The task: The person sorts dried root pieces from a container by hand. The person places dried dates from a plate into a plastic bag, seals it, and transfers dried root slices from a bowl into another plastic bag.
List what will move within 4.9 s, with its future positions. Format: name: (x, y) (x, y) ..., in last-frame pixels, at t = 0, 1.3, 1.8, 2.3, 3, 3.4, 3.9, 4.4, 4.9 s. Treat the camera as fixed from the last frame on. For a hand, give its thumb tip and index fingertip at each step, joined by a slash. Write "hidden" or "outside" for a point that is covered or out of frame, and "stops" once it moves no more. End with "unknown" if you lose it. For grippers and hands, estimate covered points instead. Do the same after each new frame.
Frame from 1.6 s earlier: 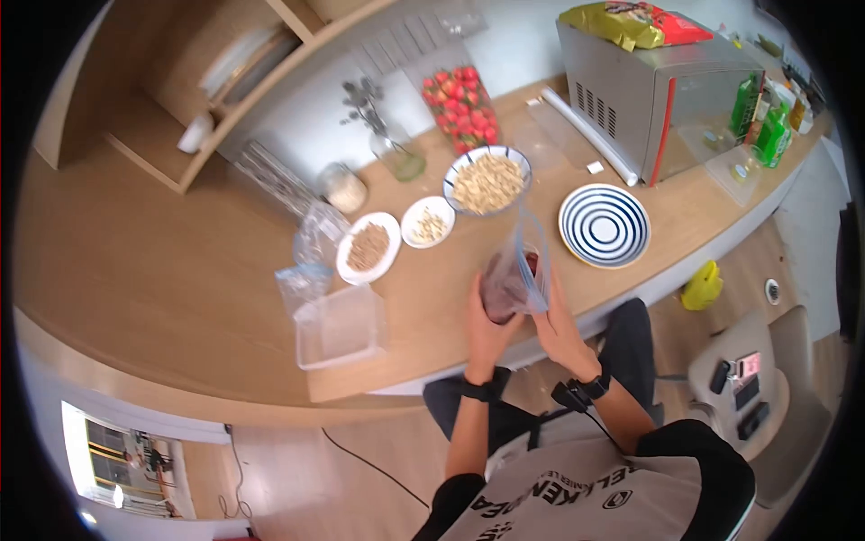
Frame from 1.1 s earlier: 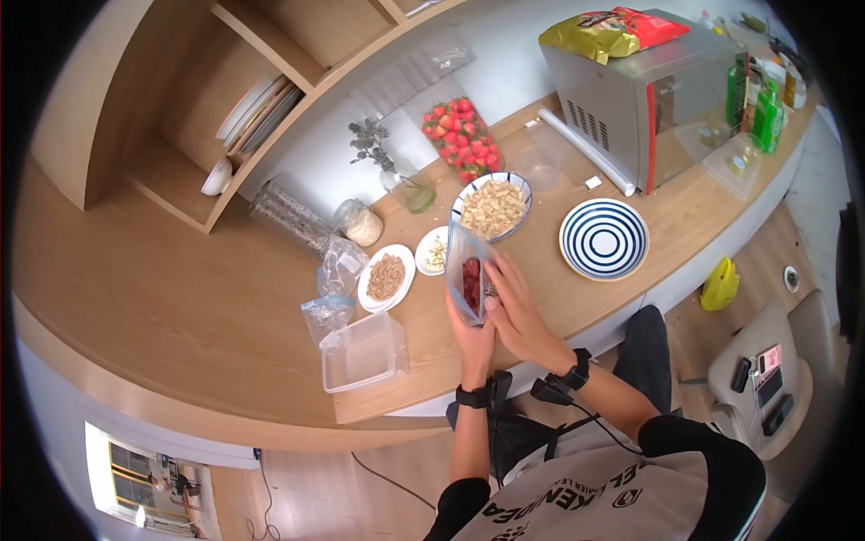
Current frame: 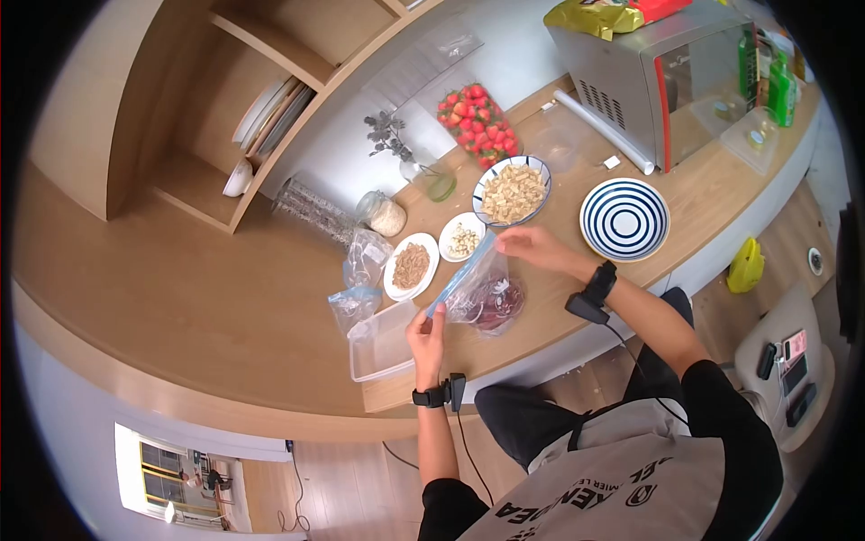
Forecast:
left hand: (438, 305)/(445, 306) (483, 279)/(481, 273) (485, 279)/(482, 274) (475, 285)/(473, 277) (477, 288)/(476, 280) (479, 287)/(476, 279) (438, 302)/(437, 296) (431, 308)/(431, 306) (439, 307)/(436, 308)
right hand: (501, 243)/(496, 237) (494, 271)/(494, 265) (498, 270)/(496, 265) (497, 268)/(497, 263) (493, 281)/(493, 274) (495, 280)/(495, 273) (504, 263)/(504, 258) (505, 259)/(507, 254) (494, 272)/(494, 261)

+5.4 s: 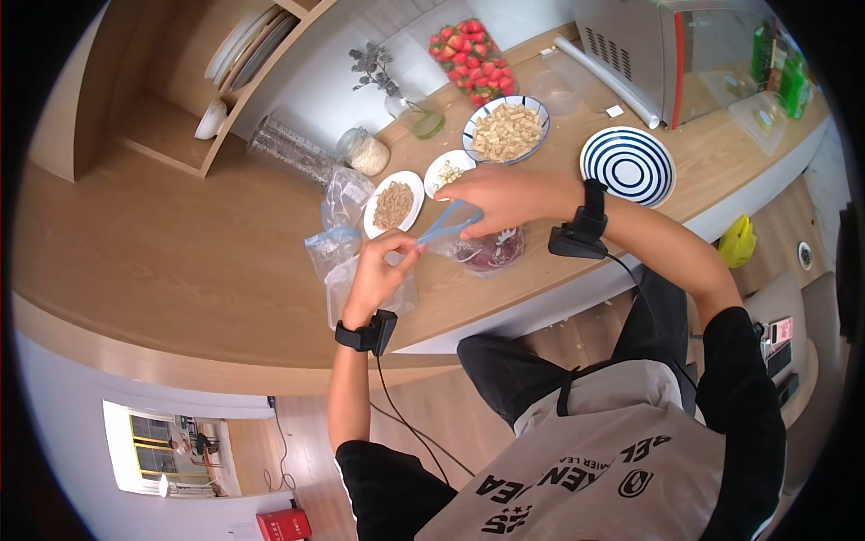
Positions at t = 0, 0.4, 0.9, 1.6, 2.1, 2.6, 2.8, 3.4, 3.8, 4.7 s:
zip bag of red dates: (484, 243) (483, 242) (483, 244) (483, 240) (485, 240) (485, 241) (484, 243) (483, 246) (486, 237) (494, 229)
left hand: (420, 250)/(418, 246) (427, 243)/(426, 235) (429, 245)/(429, 238) (424, 245)/(423, 239) (420, 245)/(420, 242) (439, 235)/(438, 225) (444, 233)/(442, 227) (444, 238)/(442, 234) (446, 239)/(442, 234) (355, 291)/(352, 293)
right hand: (468, 230)/(443, 199) (467, 225)/(467, 218) (459, 228)/(457, 222) (469, 219)/(467, 217) (466, 218)/(465, 216) (468, 221)/(466, 217) (469, 222)/(467, 218) (469, 226)/(469, 223) (491, 209)/(489, 205) (516, 201)/(521, 195)

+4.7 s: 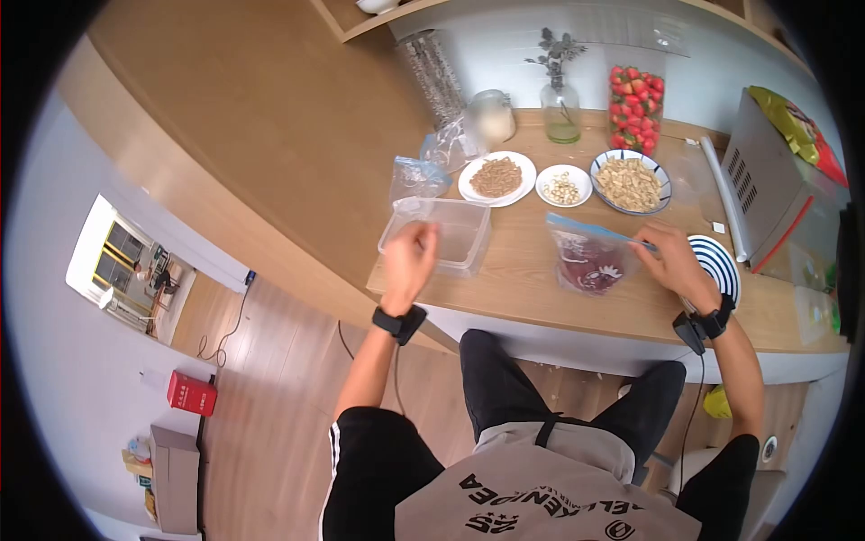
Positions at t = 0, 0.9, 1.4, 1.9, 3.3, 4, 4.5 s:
zip bag of red dates: (589, 256) (570, 266) (395, 228) (377, 227) stops
clear zip bag with blue seal and white label: (418, 180) (418, 180) (418, 180) hidden (433, 172) (411, 175) (429, 130)
clear rectangular plastic container: (443, 235) (490, 242) (478, 233) stops
left hand: (443, 229)/(436, 230) (495, 270)/(514, 293) (348, 310)/(373, 346) (427, 266)/(431, 266) (441, 190)/(429, 168) (444, 179)/(442, 178) (428, 133)/(425, 133)
right hand: (633, 247)/(638, 244) (602, 222)/(608, 211) (381, 190)/(381, 183) (453, 264)/(424, 259) (611, 377)/(599, 364) (623, 364)/(620, 354) (594, 344)/(598, 324)

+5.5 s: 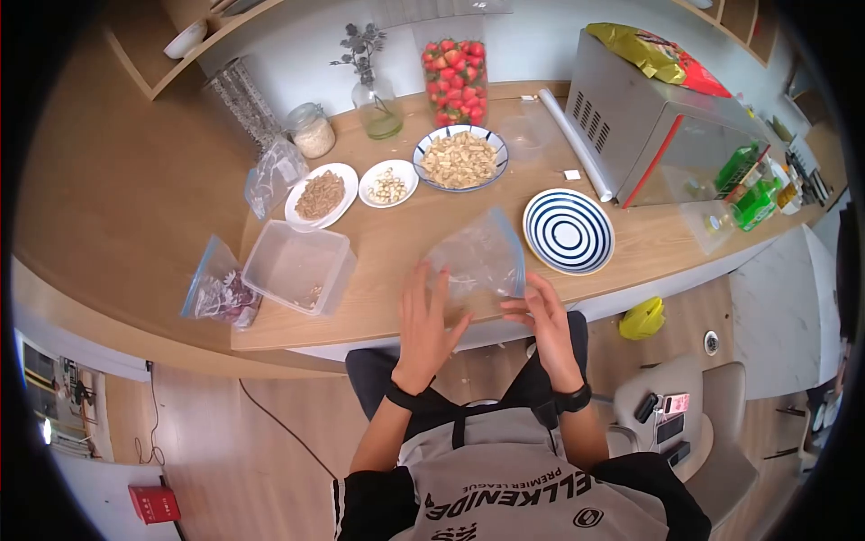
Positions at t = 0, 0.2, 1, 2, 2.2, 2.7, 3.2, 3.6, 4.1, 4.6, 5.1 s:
clear zip bag with blue seal and white label: (478, 258) (473, 256) (442, 274) (436, 290) (436, 289) (429, 305) (428, 311) (428, 322) (449, 276) (460, 237) (420, 251)
left hand: (465, 310)/(448, 269) (451, 296)/(430, 265) (399, 327)/(388, 300) (386, 311)/(394, 311) (384, 322)/(389, 319) (385, 344)/(381, 348) (392, 356)/(385, 352) (390, 358)/(386, 355) (433, 333)/(388, 272) (448, 295)/(416, 252) (408, 287)/(385, 263)
right hand: (531, 289)/(522, 273) (509, 297)/(503, 290) (503, 306)/(498, 304) (478, 340)/(482, 337) (490, 334)/(494, 332) (492, 334)/(495, 333) (494, 338)/(496, 338) (493, 337)/(494, 336) (488, 313)/(490, 303) (435, 297)/(431, 284) (555, 275)/(556, 258)

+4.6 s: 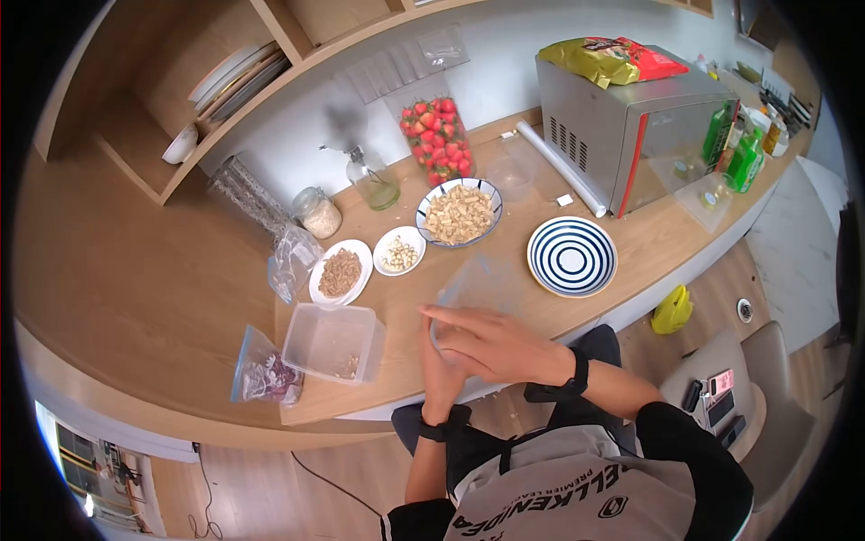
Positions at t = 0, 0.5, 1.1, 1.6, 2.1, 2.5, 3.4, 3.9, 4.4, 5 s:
clear zip bag with blue seal and white label: (470, 292) (439, 310) (423, 319) (409, 318) (417, 319) (428, 321) (430, 321) (426, 323) (423, 322) (409, 326)
empty bowl with blue concentric rings: (572, 256) (571, 254) (571, 239) stops
blue and white bowl of dried root slices: (458, 212) (458, 212) (458, 212) (456, 214) (478, 253) (480, 288) stops
pale dried root slice: hidden hidden hidden hidden hidden hidden (460, 264) (418, 286) (437, 319) hidden
left hand: (472, 344)/(436, 311) (435, 344)/(410, 326) (412, 352)/(388, 338) (408, 349)/(386, 341) (415, 351)/(389, 341) stops
right hand: (456, 352)/(450, 341) (566, 302)/(562, 287) (554, 286)/(546, 267) (472, 248)/(469, 245) (515, 284)/(511, 280) (488, 290)/(478, 275) (470, 268)/(472, 264) (427, 285)/(429, 278) (422, 303)/(417, 295) (431, 362)/(417, 346)

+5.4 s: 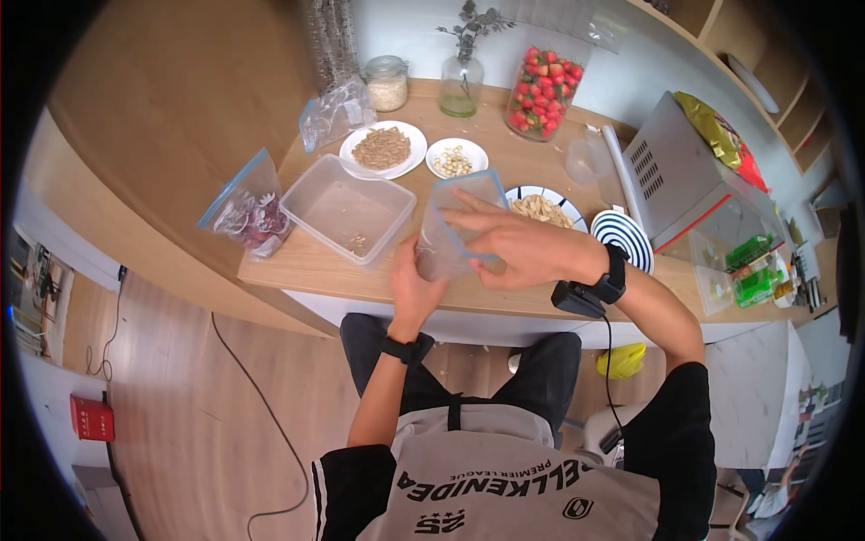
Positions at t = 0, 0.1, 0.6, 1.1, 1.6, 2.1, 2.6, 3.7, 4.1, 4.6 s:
clear zip bag with blue seal and white label: (457, 223) (454, 224) (463, 224) (462, 223) (485, 236) stops
pale dried root slice: hidden hidden hidden (552, 221) (563, 209) (513, 206) hidden hidden hidden hidden
left hand: (447, 265)/(423, 234) (447, 265)/(422, 232) (453, 266)/(421, 229) (460, 267)/(431, 232) (474, 276)/(442, 235) (472, 274)/(440, 234) stops
right hand: (482, 268)/(475, 259) (480, 273)/(476, 264) (551, 231)/(549, 219) (558, 231)/(555, 221) (569, 212)/(567, 210) (525, 209)/(519, 195) (554, 253)/(545, 223) (575, 214)/(575, 203) (566, 221)/(567, 202) (554, 246)/(555, 241)

